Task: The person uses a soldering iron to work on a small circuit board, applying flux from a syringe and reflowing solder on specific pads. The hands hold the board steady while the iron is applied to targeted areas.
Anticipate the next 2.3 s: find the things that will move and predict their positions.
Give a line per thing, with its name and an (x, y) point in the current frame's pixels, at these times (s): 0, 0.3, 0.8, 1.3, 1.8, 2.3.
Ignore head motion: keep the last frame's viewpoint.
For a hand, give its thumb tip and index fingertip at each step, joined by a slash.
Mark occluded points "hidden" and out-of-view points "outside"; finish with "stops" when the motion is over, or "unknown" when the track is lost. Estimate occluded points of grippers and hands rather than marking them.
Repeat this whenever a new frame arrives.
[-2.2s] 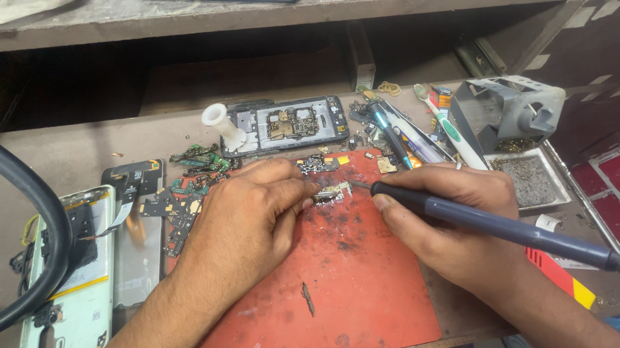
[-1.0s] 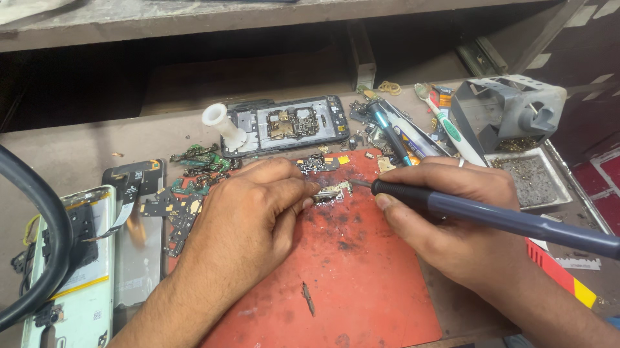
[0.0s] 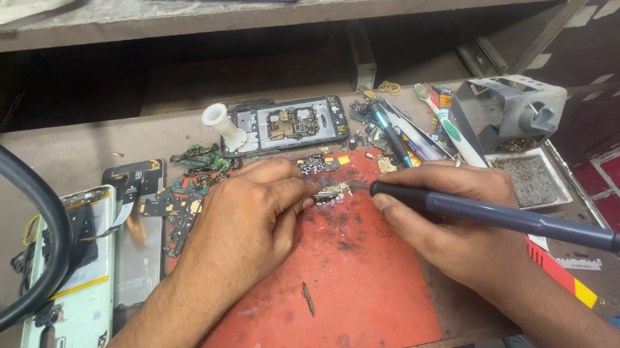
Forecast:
blue and black soldering iron: (482, 213) (482, 214) (478, 217) (478, 216) (491, 202) (511, 174)
right hand: (383, 202)/(387, 180) (384, 201)/(386, 180) (380, 204)/(381, 181) (378, 203)/(381, 180) (389, 192)/(390, 179) (417, 163)/(409, 189)

